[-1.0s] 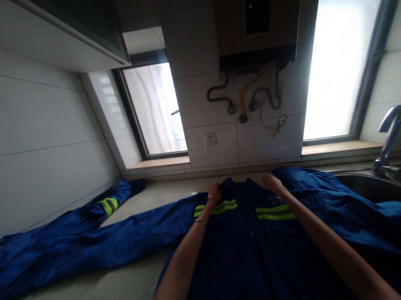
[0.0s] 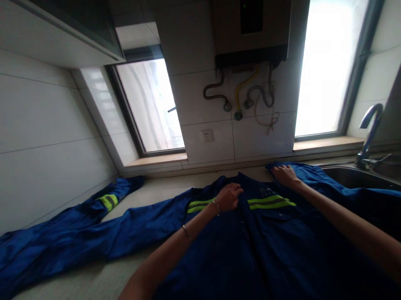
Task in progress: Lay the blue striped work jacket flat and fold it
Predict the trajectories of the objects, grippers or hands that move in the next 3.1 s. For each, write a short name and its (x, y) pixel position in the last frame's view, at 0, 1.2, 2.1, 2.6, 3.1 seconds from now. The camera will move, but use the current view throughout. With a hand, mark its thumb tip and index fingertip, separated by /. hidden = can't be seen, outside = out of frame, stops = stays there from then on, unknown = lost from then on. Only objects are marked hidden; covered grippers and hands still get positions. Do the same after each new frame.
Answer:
blue work jacket with yellow chest stripes: (246, 240) (245, 244) (242, 246) (239, 233) (237, 228)
left hand: (236, 200)/(244, 192) (241, 210)/(245, 204) (234, 213)/(230, 201) (231, 197)/(230, 188) (229, 191)/(228, 184)

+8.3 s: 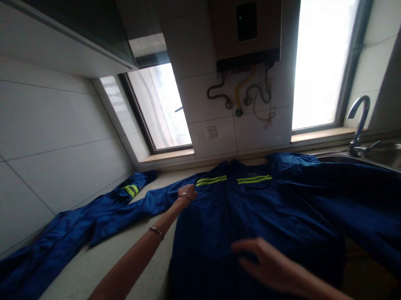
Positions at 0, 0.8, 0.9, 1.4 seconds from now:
blue work jacket with yellow chest stripes: (241, 221) (240, 212) stops

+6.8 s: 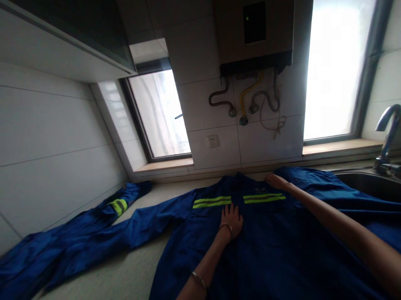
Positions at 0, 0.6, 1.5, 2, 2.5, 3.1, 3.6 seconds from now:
blue work jacket with yellow chest stripes: (246, 240) (245, 240) (241, 235) (239, 232) (240, 236) (240, 235) hidden

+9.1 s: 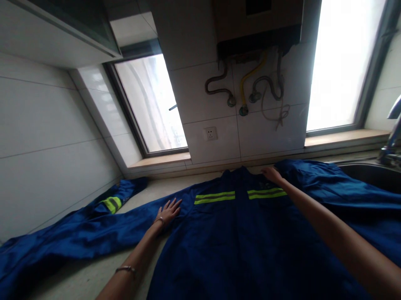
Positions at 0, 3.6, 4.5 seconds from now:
blue work jacket with yellow chest stripes: (246, 235) (265, 295) (251, 249)
left hand: (179, 208)/(181, 200) (214, 255)/(219, 240) (210, 206)/(209, 199)

